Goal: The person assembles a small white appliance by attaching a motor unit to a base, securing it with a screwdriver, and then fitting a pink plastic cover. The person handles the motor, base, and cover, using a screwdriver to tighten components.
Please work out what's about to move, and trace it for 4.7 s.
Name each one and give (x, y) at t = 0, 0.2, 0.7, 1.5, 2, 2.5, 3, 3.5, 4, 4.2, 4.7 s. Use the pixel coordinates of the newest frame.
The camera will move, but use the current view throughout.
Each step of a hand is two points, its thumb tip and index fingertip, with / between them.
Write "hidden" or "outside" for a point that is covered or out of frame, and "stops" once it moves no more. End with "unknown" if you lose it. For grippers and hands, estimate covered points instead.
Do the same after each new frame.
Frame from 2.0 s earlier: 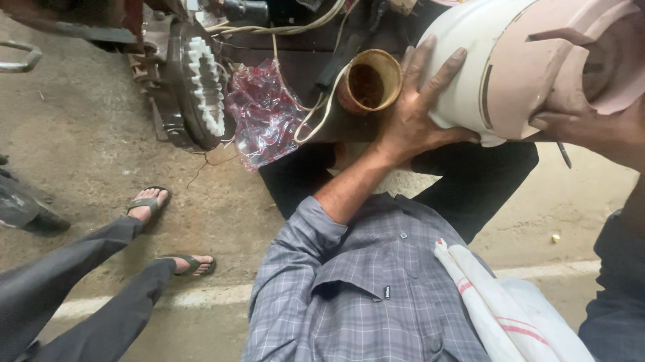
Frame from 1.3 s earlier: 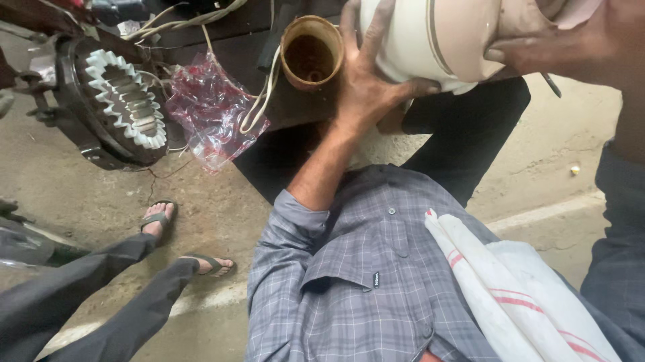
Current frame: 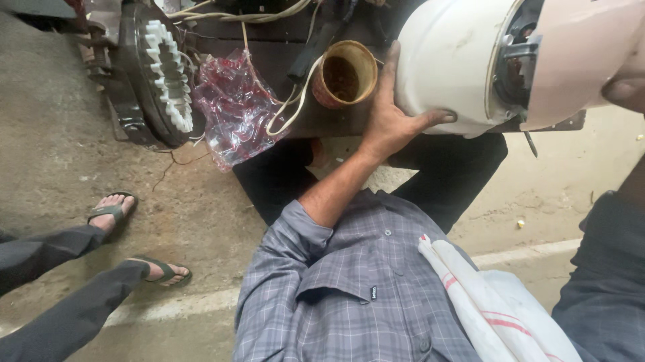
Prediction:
pink plastic cover: (584, 55) (600, 55) (614, 52) (632, 45) (625, 38) (612, 46) (591, 51) (585, 52) (565, 54) (565, 52) (552, 63)
right hand: (566, 84)/(563, 33) (566, 78)/(564, 24) (585, 75)/(585, 23) (590, 79)/(596, 25) (590, 79)/(594, 27) (586, 82)/(592, 30) (570, 96)/(586, 32) (548, 99)/outside (549, 103)/(550, 43) (557, 105)/(548, 48) (545, 96)/(538, 74)

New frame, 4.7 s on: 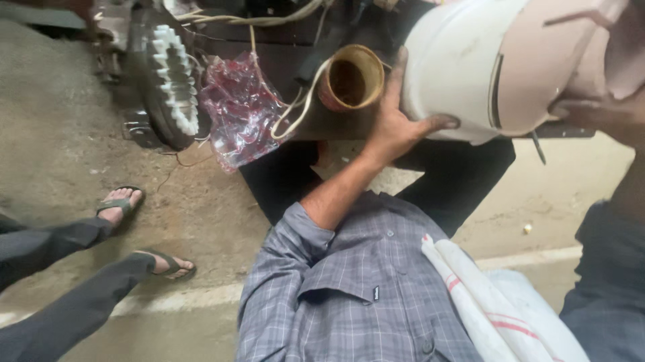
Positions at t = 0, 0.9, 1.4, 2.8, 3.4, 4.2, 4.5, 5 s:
white mixer base with motor: (457, 66) (510, 114) (514, 120) hidden outside outside outside outside
pink plastic cover: (560, 58) (497, 87) (529, 80) hidden outside outside outside outside
left hand: (452, 129)/(402, 49) (502, 144)/(465, 50) (523, 96)/(548, 27) unknown
right hand: (554, 93)/(546, 70) (557, 106)/(559, 94) (462, 147)/(470, 133) (498, 93)/(540, 84) (473, 54)/outside (521, 43)/outside (535, 24)/outside (543, 13)/outside

